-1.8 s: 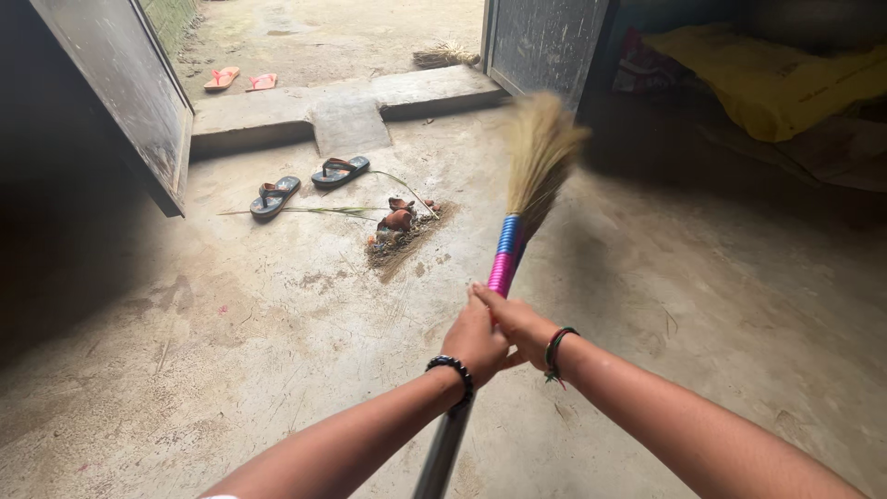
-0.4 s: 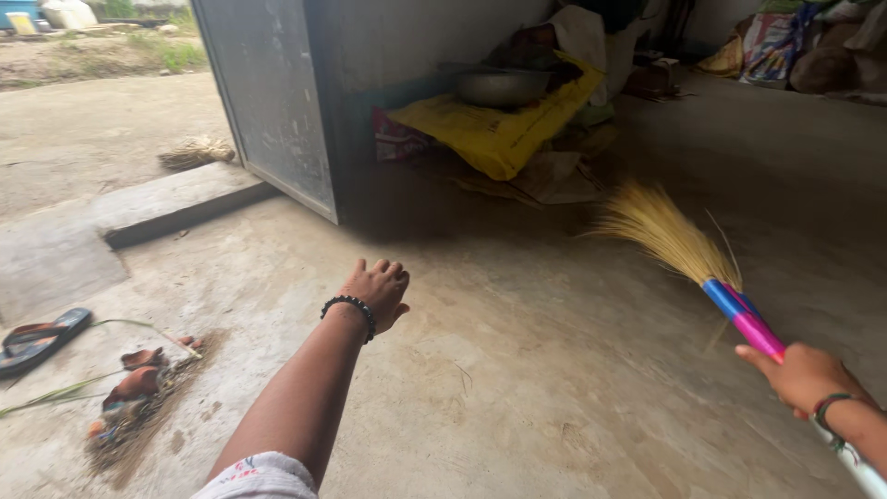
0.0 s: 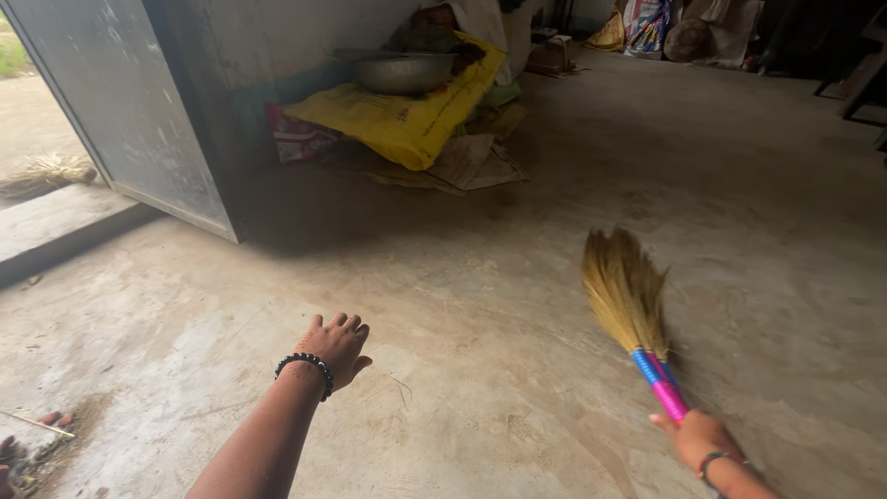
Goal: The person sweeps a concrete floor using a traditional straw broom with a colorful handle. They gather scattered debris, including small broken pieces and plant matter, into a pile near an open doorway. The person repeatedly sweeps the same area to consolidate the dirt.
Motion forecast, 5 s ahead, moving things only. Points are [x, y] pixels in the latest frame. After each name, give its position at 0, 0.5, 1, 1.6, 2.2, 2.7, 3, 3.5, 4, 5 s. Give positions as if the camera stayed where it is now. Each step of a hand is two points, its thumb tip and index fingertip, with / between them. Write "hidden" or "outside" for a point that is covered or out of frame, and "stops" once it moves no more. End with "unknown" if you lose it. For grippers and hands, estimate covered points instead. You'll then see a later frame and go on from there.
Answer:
straw broom with colorful handle: [679, 416] [544, 425] [602, 365] [543, 366] [513, 377] [609, 381] [526, 391] [508, 376] [575, 366] [525, 362]
left hand: [370, 361]/[360, 336] [361, 371]/[351, 349] [370, 392]/[360, 368] [374, 414]/[365, 390] [370, 411]/[358, 389] [349, 415]/[337, 393] [341, 418]/[329, 398] [333, 415]/[318, 396] [324, 420]/[310, 405] [328, 426]/[311, 413]
right hand: [649, 412]/[683, 433] [525, 436]/[555, 430] [581, 370]/[614, 374] [524, 377]/[557, 368] [496, 394]/[524, 384] [584, 387]/[625, 383] [507, 407]/[538, 393] [489, 391]/[519, 378] [552, 372]/[589, 367] [504, 371]/[535, 366]

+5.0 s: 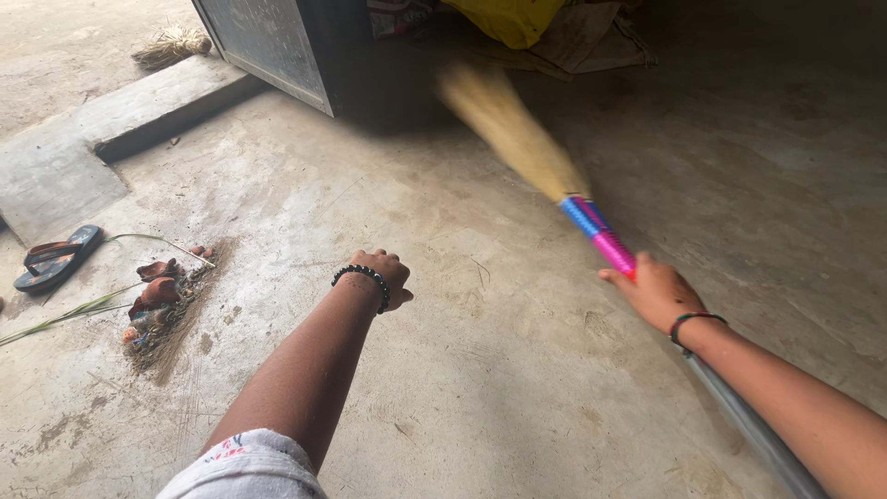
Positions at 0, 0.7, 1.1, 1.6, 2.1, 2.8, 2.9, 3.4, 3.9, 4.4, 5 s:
straw broom with colorful handle: [626, 268] [565, 304] [532, 295] [629, 277] [548, 278] [540, 258] [537, 252] [662, 246] [569, 288] [563, 246] [516, 263]
left hand: [411, 298]/[396, 284] [410, 300]/[393, 290] [408, 297]/[393, 282] [408, 299]/[391, 293] [431, 300]/[405, 295] [460, 201]/[451, 218] [459, 194]/[451, 212] [440, 211]/[432, 246] [429, 248]/[410, 261] [413, 272]/[399, 275] [405, 300]/[393, 304]
right hand: [600, 273]/[637, 274] [542, 321]/[575, 312] [504, 312]/[536, 308] [602, 282]/[636, 290] [522, 293]/[555, 288] [545, 301]/[570, 288] [564, 306]/[587, 295] [678, 295]/[710, 300] [580, 330]/[618, 347] [578, 282]/[615, 305] [528, 300]/[569, 315]

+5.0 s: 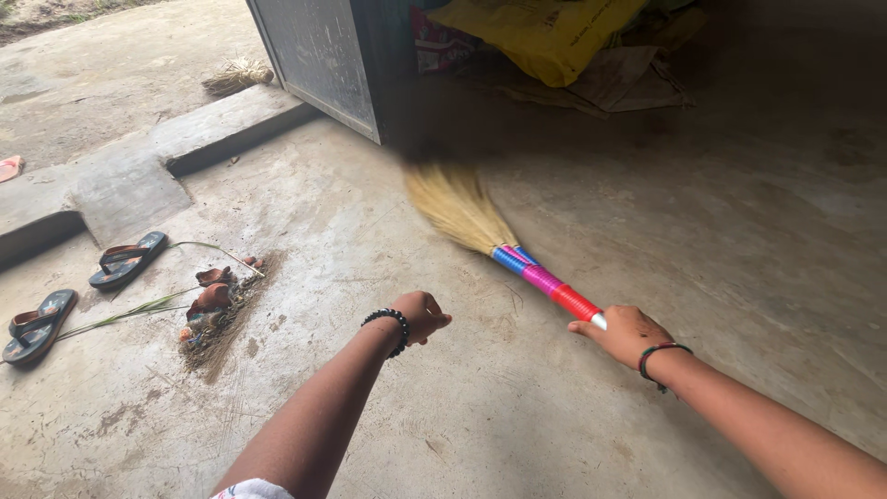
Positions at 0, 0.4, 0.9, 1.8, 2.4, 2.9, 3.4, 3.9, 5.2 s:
straw broom with colorful handle: [557, 291] [539, 269] [569, 244] [557, 230] [532, 213] [368, 136] [364, 84] [477, 246] [290, 300]
left hand: [451, 318]/[438, 321] [535, 310]/[523, 252] [585, 254]/[592, 241] [600, 236]/[591, 238] [597, 218]/[556, 236] [424, 153]/[405, 172] [383, 151]/[353, 138] [441, 293]/[443, 246] [278, 348]/[274, 309]
right hand: [567, 327]/[607, 345] [594, 329]/[599, 298] [684, 266]/[662, 251] [751, 284]/[778, 268] [703, 300]/[739, 285] [565, 305]/[567, 327] [577, 339]/[597, 326] [576, 323]/[592, 302] [508, 311]/[499, 252]

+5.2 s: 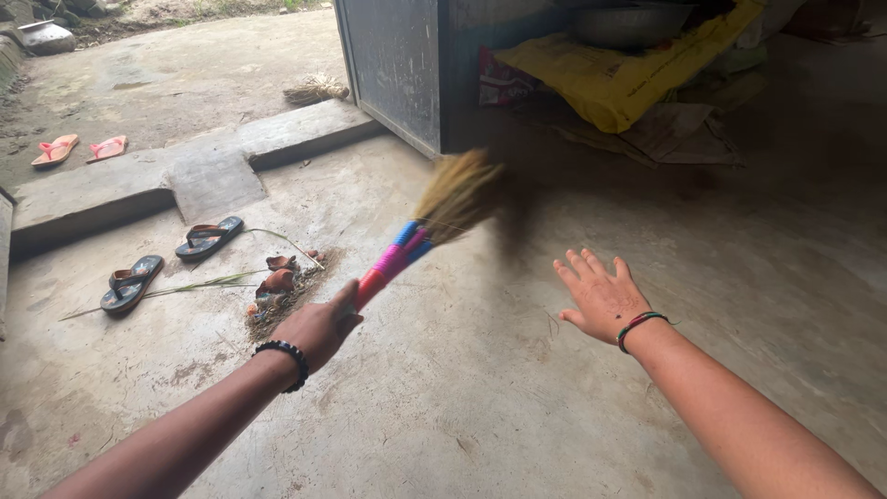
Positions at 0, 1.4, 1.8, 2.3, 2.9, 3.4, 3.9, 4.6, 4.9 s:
straw broom with colorful handle: [376, 279] [442, 293] [472, 357] [317, 321] outside hidden hidden hidden hidden
left hand: [362, 318]/[360, 285] [419, 334]/[421, 297] [447, 389]/[454, 352] [292, 378]/[293, 326] outside unknown
right hand: [560, 316]/[558, 263] [554, 337]/[562, 242] [544, 335]/[548, 246] [418, 335]/[426, 235] [44, 471]/[60, 384] outside outside outside outside

